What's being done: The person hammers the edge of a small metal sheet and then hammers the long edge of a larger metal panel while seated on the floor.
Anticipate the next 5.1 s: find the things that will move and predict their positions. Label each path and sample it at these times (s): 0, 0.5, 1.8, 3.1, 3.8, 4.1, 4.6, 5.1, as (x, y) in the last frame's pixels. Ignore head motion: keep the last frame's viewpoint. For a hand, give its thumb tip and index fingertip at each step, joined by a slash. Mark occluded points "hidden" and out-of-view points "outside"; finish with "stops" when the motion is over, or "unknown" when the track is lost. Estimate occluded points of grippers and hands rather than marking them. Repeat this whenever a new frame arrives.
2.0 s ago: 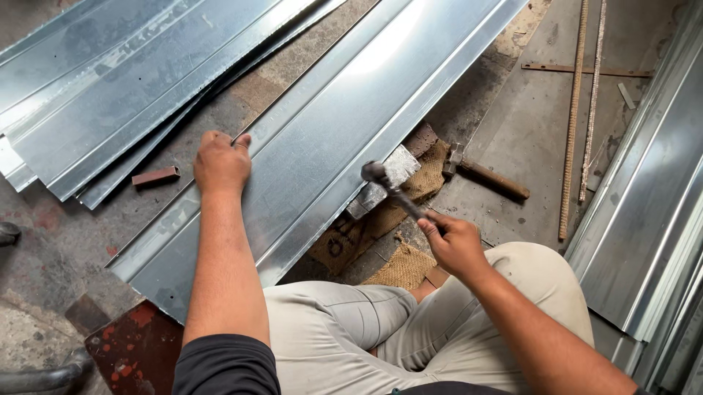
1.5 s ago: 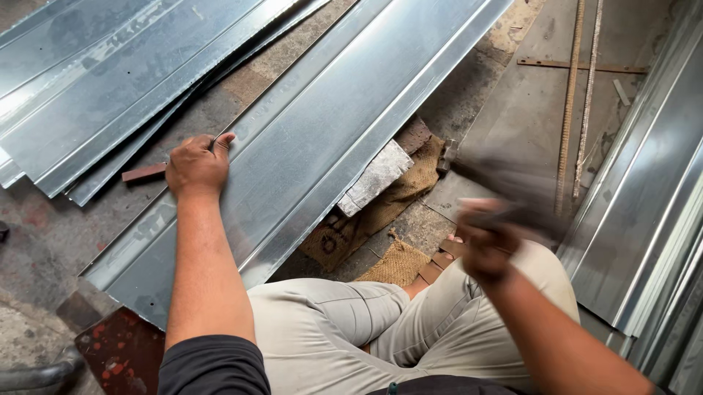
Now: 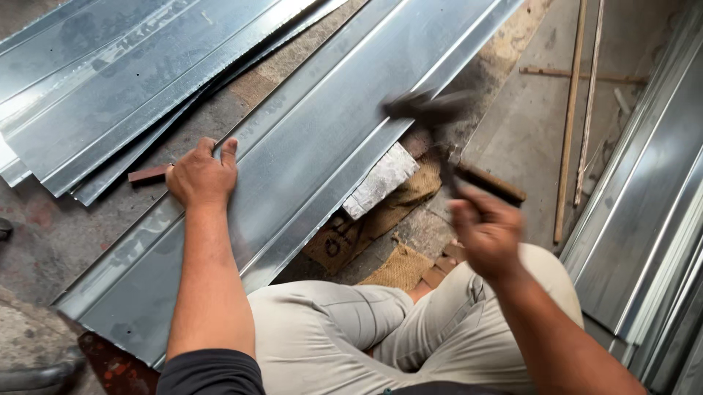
ball-peen hammer: (439, 137) (410, 182) (436, 141) (489, 134) (665, 234) (407, 188) (513, 208) (474, 164)
long galvanized metal panel: (321, 137) (325, 147) (310, 169) (288, 189) (282, 196) (278, 201) (266, 206) (267, 214)
left hand: (236, 144)/(215, 150) (233, 153)/(217, 151) (264, 153)/(231, 136) (225, 152)/(213, 156) (228, 147)/(225, 152) (238, 145)/(226, 145) (227, 139)/(215, 152) (242, 155)/(216, 158)
right hand: (458, 208)/(451, 200) (439, 218)/(438, 214) (456, 212)/(457, 198) (495, 221)/(485, 202) (567, 250)/(554, 216) (435, 220)/(435, 217) (457, 235)/(456, 224) (465, 225)/(459, 217)

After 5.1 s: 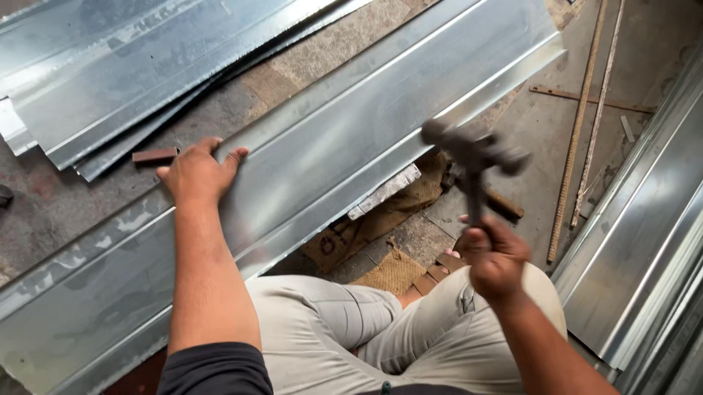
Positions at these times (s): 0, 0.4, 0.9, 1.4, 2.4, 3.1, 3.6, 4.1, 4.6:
ball-peen hammer: (475, 173) (458, 162) (407, 185) (467, 196) (646, 202) (641, 263) (543, 145) (445, 150) (407, 189)
long galvanized metal panel: (261, 206) (247, 205) (241, 208) (242, 204) (230, 218) (221, 226) (209, 230) (209, 231) (201, 234)
left hand: (241, 144)/(214, 144) (216, 139)/(211, 143) (234, 132)/(212, 132) (250, 125)/(213, 151) (229, 140)/(214, 145) (238, 133)/(220, 142) (223, 141)/(207, 154) (238, 146)/(215, 140) (228, 141)/(207, 140)
right hand: (461, 232)/(455, 224) (478, 235)/(474, 222) (432, 228)/(432, 223) (466, 241)/(461, 233) (567, 250)/(553, 229) (580, 267)/(568, 240) (509, 244)/(507, 222) (463, 224)/(465, 212) (434, 226)/(437, 219)

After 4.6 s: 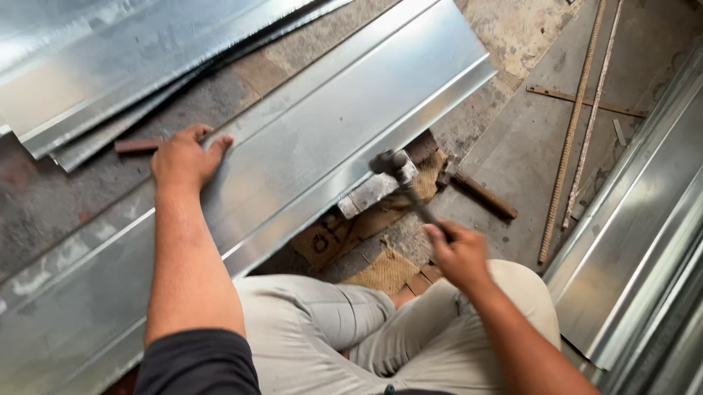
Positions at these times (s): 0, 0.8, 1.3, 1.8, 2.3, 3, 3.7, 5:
ball-peen hammer: (406, 187) (471, 135) (400, 181) (396, 186) (609, 258) (436, 202) (393, 197) (399, 179)
long galvanized metal panel: (198, 228) (193, 244) (182, 244) (169, 248) (177, 250) (164, 259) (146, 271) (132, 282)
left hand: (227, 135)/(205, 134) (240, 142)/(220, 138) (227, 139)/(199, 140) (244, 135)/(216, 128) (251, 122)/(227, 142) (230, 132)/(210, 152) (212, 142)/(192, 160) (271, 109)/(248, 112)
right hand: (433, 224)/(436, 217) (492, 219)/(487, 207) (428, 226)/(430, 221) (427, 217)/(427, 210) (474, 245)/(468, 229) (432, 234)/(432, 222) (420, 233)/(425, 225) (428, 218)/(429, 211)

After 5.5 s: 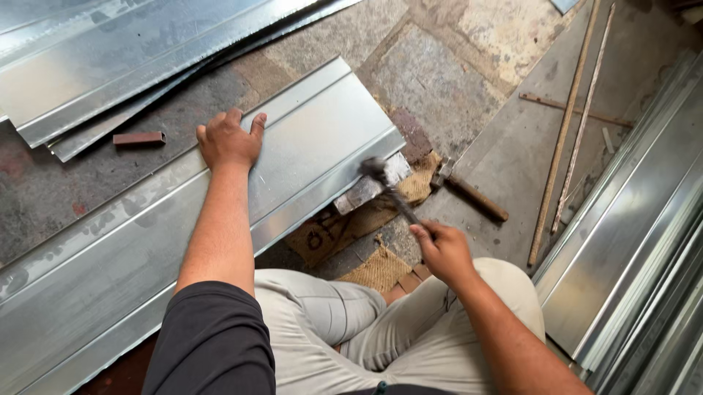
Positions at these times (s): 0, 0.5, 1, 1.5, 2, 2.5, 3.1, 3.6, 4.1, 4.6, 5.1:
ball-peen hammer: (391, 191) (503, 217) (644, 254) (584, 147) (499, 147) (456, 149) (533, 155) (422, 157) (425, 160) (489, 155) (539, 151)
long galvanized metal panel: (115, 280) (110, 275) (108, 274) (106, 276) (105, 285) (98, 278) (100, 272) (102, 275) stops
left hand: (263, 116)/(241, 120) (260, 119)/(237, 121) (259, 121)/(236, 121) (254, 127)/(231, 124) (250, 129)/(226, 127) (245, 132)/(224, 131) (294, 174)/(267, 124) (303, 176)/(291, 122) (304, 175)/(290, 124) unknown
right hand: (423, 223)/(424, 218) (478, 238)/(466, 223) (535, 249)/(527, 221) (533, 219)/(514, 210) (489, 208)/(476, 206) (459, 201)/(452, 207) (498, 193)/(504, 173) (430, 172)/(433, 167) (428, 171)/(432, 160) (456, 169)/(458, 162) (486, 175)/(496, 156)

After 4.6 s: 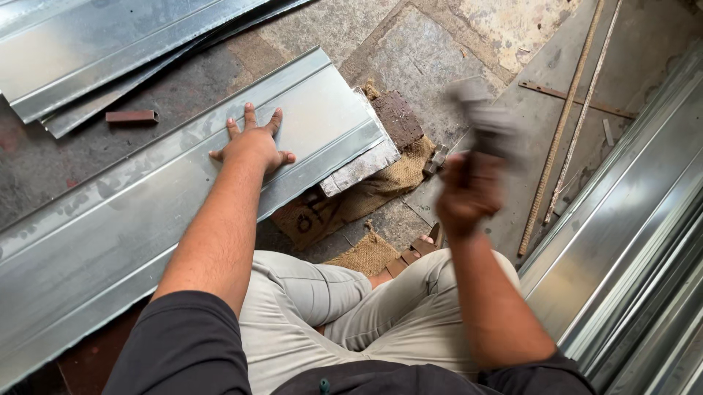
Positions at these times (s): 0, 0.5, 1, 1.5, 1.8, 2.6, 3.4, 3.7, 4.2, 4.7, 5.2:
ball-peen hammer: (481, 143) (531, 138) (547, 133) (545, 111) (393, 142) (571, 116) (384, 166) (560, 119) (509, 111) (423, 117) (388, 142)
right hand: (447, 157)/(449, 150) (476, 163)/(487, 143) (485, 165)/(496, 140) (486, 160)/(490, 137) (398, 167)/(405, 154) (510, 162)/(522, 138) (402, 179)/(406, 161) (497, 167)/(507, 143) (470, 163)/(483, 137) (426, 161)/(431, 143) (397, 175)/(399, 158)

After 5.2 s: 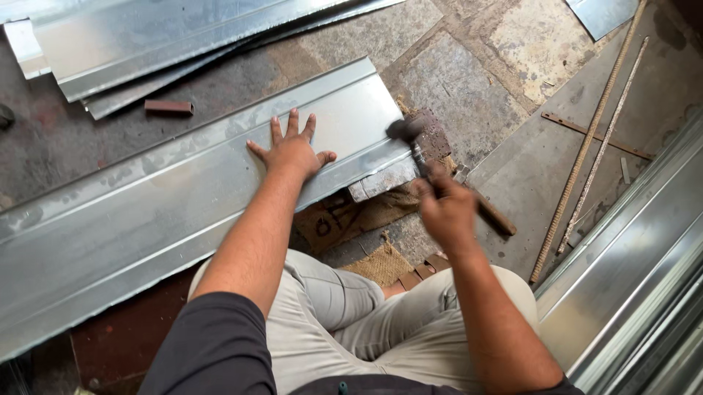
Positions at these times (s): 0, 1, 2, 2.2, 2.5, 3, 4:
ball-peen hammer: (416, 151) (385, 178) (408, 165) (408, 172) (411, 174) (468, 149) (429, 180)
long galvanized metal panel: (126, 236) (125, 231) (125, 231) (127, 231) (132, 227) (151, 215) (175, 206)
left hand: (337, 155)/(312, 113) (335, 146)/(307, 116) (316, 143)/(307, 127) (317, 146)/(308, 129) (262, 115)/(242, 100) (225, 116)/(203, 126) (246, 110)/(222, 122)
right hand: (421, 184)/(424, 167) (395, 205)/(400, 184) (412, 192)/(420, 174) (413, 197)/(420, 180) (414, 199)/(421, 184) (470, 192)/(477, 172) (444, 199)/(450, 187)

